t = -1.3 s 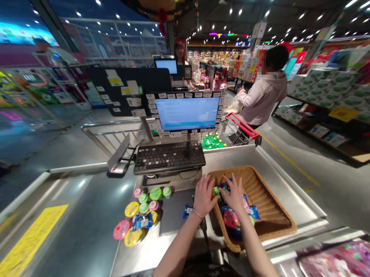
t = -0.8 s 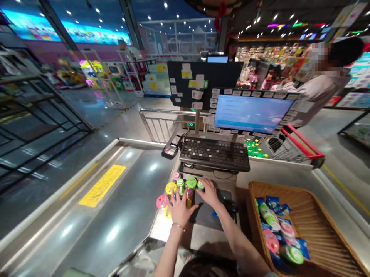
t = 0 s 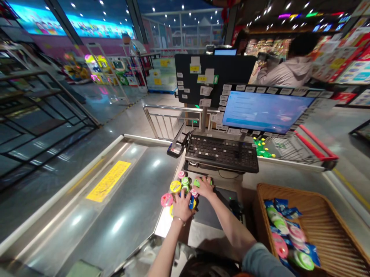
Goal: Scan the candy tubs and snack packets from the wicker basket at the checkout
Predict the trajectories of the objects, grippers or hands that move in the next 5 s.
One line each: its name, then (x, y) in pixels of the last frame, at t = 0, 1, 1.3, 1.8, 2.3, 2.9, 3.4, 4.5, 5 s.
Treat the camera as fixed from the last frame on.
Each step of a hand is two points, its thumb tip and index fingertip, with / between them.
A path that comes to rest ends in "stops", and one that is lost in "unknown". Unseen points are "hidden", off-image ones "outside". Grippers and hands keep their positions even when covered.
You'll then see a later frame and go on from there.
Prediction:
yellow candy tub: (191, 205) (192, 209) hidden hidden hidden hidden hidden hidden (297, 245)
small pink candy bottle: (195, 192) (196, 197) (195, 198) (195, 200) (192, 199) (200, 191) (255, 182) hidden hidden
wide green candy tub: (197, 184) (202, 198) (202, 200) (201, 201) (198, 200) (206, 196) (255, 190) (281, 211) (319, 254)
small green candy bottle: (209, 182) (215, 191) (213, 190) (212, 190) (208, 188) hidden hidden hidden hidden
blue snack packet: (192, 202) (192, 207) (192, 209) (190, 209) (190, 209) (198, 204) (258, 202) (312, 222) hidden
left hand: (195, 212)/(191, 194) (193, 212)/(193, 199) (193, 214)/(194, 201) (191, 213)/(191, 202) (190, 212)/(190, 202) (196, 206)/(196, 195) (241, 198)/(244, 189) (292, 229)/(293, 205) (206, 215)/(201, 198)
right hand: (194, 186)/(196, 179) (197, 205)/(199, 190) (198, 205)/(194, 194) (195, 205)/(193, 195) (193, 203)/(189, 194) (203, 195)/(201, 186) (256, 189)/(258, 178) (327, 221)/(332, 209) (225, 217)/(221, 201)

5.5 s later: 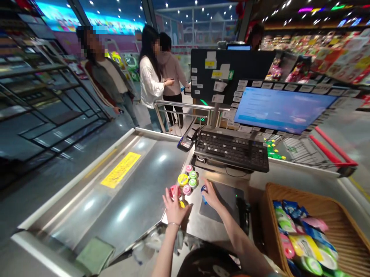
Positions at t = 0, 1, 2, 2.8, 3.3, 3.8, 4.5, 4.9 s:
yellow candy tub: (183, 180) (183, 180) (183, 180) (183, 180) (183, 180) (185, 178) (229, 177) (307, 203)
yellow candy tub: (182, 204) (185, 200) (307, 211) (292, 220) (284, 225) stops
wide pink candy tub: (175, 192) (178, 189) (316, 193) hidden hidden hidden hidden hidden
small pink candy bottle: (189, 168) (189, 168) (189, 168) (189, 168) (189, 168) (187, 168) (239, 172) (338, 205)
small pink candy bottle: (187, 189) (187, 194) (330, 212) hidden hidden hidden hidden hidden
small green candy bottle: (193, 175) (193, 175) (193, 175) (193, 175) (193, 173) (207, 177) (231, 182) (303, 209)
small green candy bottle: (193, 183) (191, 184) (346, 210) hidden hidden hidden hidden hidden
blue snack packet: (204, 192) (193, 200) (324, 220) hidden hidden hidden hidden hidden
left hand: (189, 204)/(177, 188) (187, 198)/(185, 188) (316, 217)/(330, 205) (280, 198)/(292, 187) (195, 182)/(194, 171) (183, 181)/(184, 173) (225, 182)/(232, 170) (304, 208)/(325, 199)
right hand: (205, 192)/(202, 178) (191, 199)/(184, 188) (326, 223)/(327, 202) (288, 204)/(292, 183) (201, 184)/(197, 169) (189, 177)/(183, 168) (235, 182)/(234, 169) (327, 219)/(329, 199)

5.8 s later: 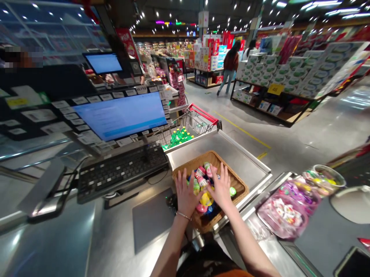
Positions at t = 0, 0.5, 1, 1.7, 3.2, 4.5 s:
black handheld barcode scanner: (172, 202) (172, 202) (172, 202) (174, 208) (181, 188) (227, 186)
yellow candy tub: (194, 205) (194, 205) (194, 205) (194, 205) hidden (195, 188)
left hand: (203, 189)/(194, 173) (172, 211)/(159, 195) (159, 238)/(146, 225) (160, 237)/(149, 223) (160, 212)/(164, 212) (197, 196)/(196, 184)
right hand: (210, 185)/(211, 166) (177, 205)/(175, 185) (170, 222)/(172, 200) (174, 215)/(178, 203) (180, 199)/(181, 197) (224, 192)/(226, 200)

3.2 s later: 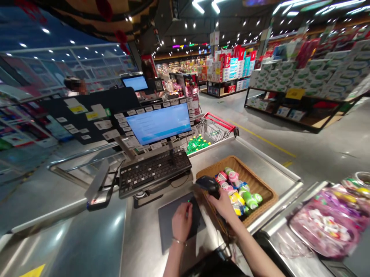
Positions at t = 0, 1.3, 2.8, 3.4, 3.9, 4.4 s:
black handheld barcode scanner: (208, 185) (255, 185) (217, 201) (217, 200) (194, 208) (175, 223)
yellow candy tub: hidden (219, 188) (196, 190) (194, 190) (168, 211) (148, 242)
left hand: (190, 206)/(192, 207) (223, 195)/(221, 185) (194, 194)/(187, 187) (192, 196)/(185, 188) (163, 217)/(166, 212) (154, 240)/(145, 239)
right hand: (209, 195)/(209, 194) (253, 189)/(255, 198) (221, 210)/(223, 211) (219, 209)/(222, 212) (196, 217)/(197, 215) (175, 231)/(177, 228)

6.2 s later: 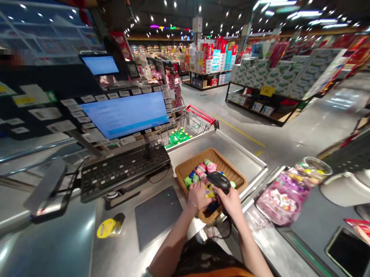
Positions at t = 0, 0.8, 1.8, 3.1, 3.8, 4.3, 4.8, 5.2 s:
black handheld barcode scanner: (183, 196) (211, 185) (176, 215) (164, 213) (169, 201) (212, 183) (219, 181) (215, 183)
yellow candy tub: (207, 193) (178, 185) (154, 208) (112, 251) (100, 243) stops
small green candy bottle: (196, 186) (196, 186) (196, 186) (196, 186) (196, 186) (196, 186) (196, 182) (193, 174)
left hand: (215, 199)/(207, 182) (170, 185)/(176, 182) (140, 210)/(149, 201) (123, 244)/(105, 253) (121, 227)/(95, 233) (194, 185)/(193, 176) (199, 190)/(198, 175) (195, 179)/(192, 167)

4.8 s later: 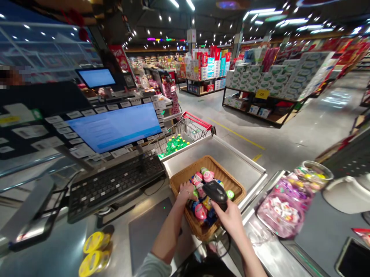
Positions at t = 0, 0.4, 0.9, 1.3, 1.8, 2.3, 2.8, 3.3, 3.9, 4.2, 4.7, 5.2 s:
black handheld barcode scanner: (215, 194) (210, 196) (179, 218) (168, 225) (161, 228) (156, 232) (167, 219) (211, 195) (219, 191) (212, 191) (181, 212) (176, 216)
pink candy bottle with white lid: (202, 195) (202, 195) (202, 195) (202, 195) (202, 195) (202, 195) (202, 195) (202, 195) (200, 184) (184, 184) (160, 199) (157, 201)
small green candy bottle: (194, 193) (189, 185) (158, 209) (145, 220) (123, 249) outside outside stops
left hand: (197, 202)/(195, 186) (191, 191)/(187, 178) (160, 215)/(153, 202) (149, 224)/(139, 213) (126, 246)/(120, 244) outside (131, 233)/(120, 229) (189, 196)/(184, 189) (206, 194)/(202, 181) (181, 183)/(185, 180) (147, 200)/(164, 194) (146, 203)/(161, 195)
right hand: (214, 200)/(216, 201) (210, 204)/(212, 204) (186, 228)/(185, 216) (177, 235)/(177, 222) (161, 235)/(169, 219) (155, 240)/(164, 223) (168, 225)/(176, 216) (211, 201)/(216, 200) (219, 197)/(225, 200) (213, 199)/(216, 203) (184, 220)/(188, 215) (179, 224)/(182, 218)

